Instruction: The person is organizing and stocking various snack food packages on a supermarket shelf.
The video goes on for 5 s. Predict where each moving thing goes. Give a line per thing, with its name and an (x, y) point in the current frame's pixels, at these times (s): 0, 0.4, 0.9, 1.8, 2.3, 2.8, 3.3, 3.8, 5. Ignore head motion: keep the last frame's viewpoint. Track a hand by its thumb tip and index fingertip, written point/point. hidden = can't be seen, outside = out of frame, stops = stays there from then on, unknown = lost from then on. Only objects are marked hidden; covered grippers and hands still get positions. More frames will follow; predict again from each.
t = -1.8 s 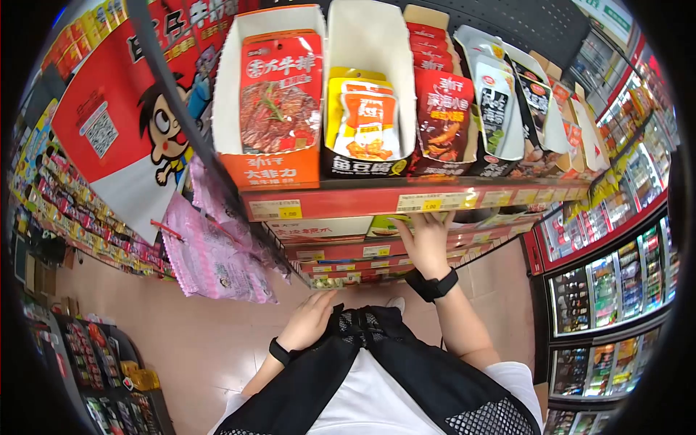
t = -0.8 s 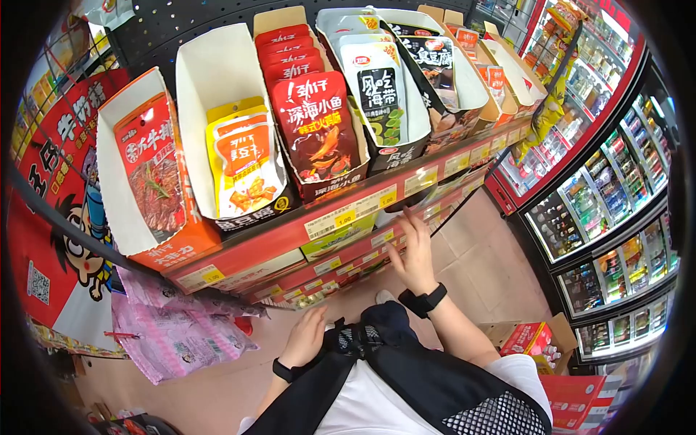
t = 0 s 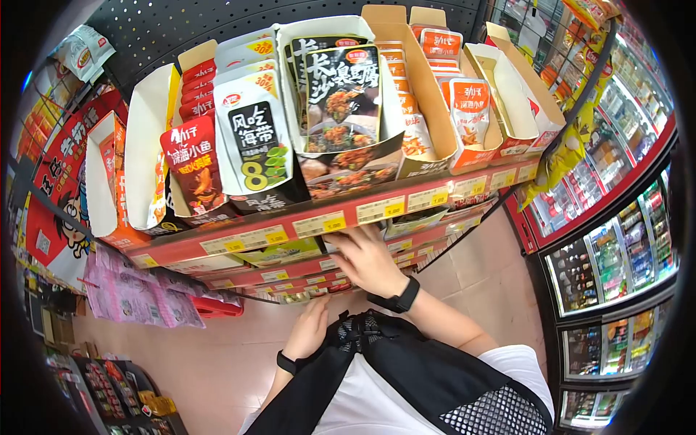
left hand: (326, 312)/(329, 296) (359, 300)/(362, 280) (361, 267)/(355, 237) (196, 235)/(177, 201) (198, 233)/(185, 203) (198, 236)/(183, 204) (199, 235)/(182, 204) (196, 235)/(179, 202) (185, 239)/(161, 210)
right hand: (336, 255)/(330, 237) (413, 239)/(415, 218) (410, 238)/(415, 219) (426, 232)/(433, 223) (281, 222)/(265, 189) (275, 208)/(266, 195) (337, 177)/(338, 136) (339, 190)/(352, 176) (418, 268)/(420, 264)

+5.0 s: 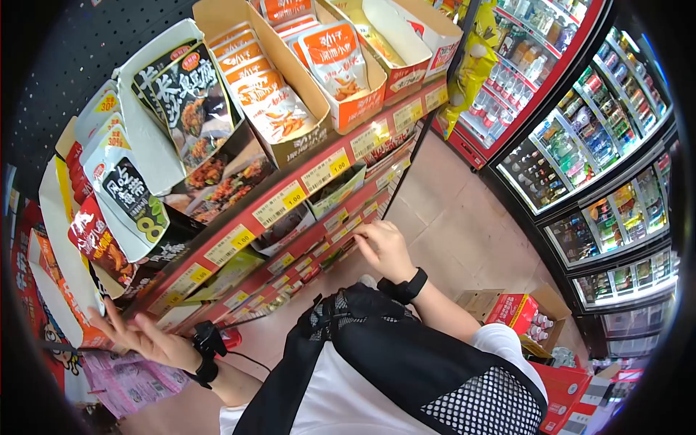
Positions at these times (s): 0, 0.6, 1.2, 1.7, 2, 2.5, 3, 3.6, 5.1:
small open display box of snack packets: hidden hidden hidden hidden hidden hidden hidden (366, 217) (368, 312)
left hand: (130, 315)/(100, 301) (300, 301)/(303, 289) (309, 317)/(309, 304) (304, 321)/(306, 310) (313, 324)/(315, 314) (353, 294)/(350, 284) (376, 303)/(369, 295) (352, 250)/(350, 243) (391, 332)/(376, 325)
right hand: (359, 238)/(358, 233) (364, 243)/(364, 239) (361, 259)/(351, 248) (359, 277)/(354, 270) (371, 277)/(367, 270) (384, 224)/(377, 218) (369, 218)/(358, 211) (386, 229)/(380, 225) (364, 198)/(365, 208)

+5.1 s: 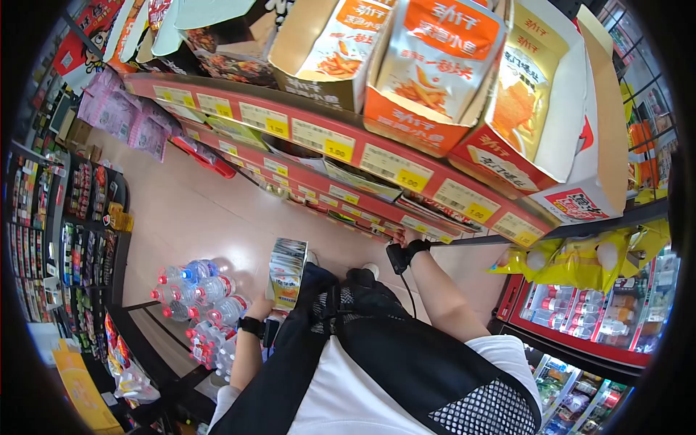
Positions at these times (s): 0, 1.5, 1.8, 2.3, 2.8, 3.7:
small open display box of snack packets: (287, 273) (395, 246) (405, 240) (404, 237) hidden hidden
left hand: (275, 301)/(279, 286) (385, 253)/(391, 252) (392, 240)/(400, 238) (395, 236)/(396, 232) (277, 258)/(279, 250) (249, 237)/(254, 229)
right hand: (405, 218)/(397, 224) (409, 294)/(414, 289) (415, 270)/(419, 255) (413, 248)/(413, 246) (414, 221)/(418, 212) (386, 265)/(404, 241)

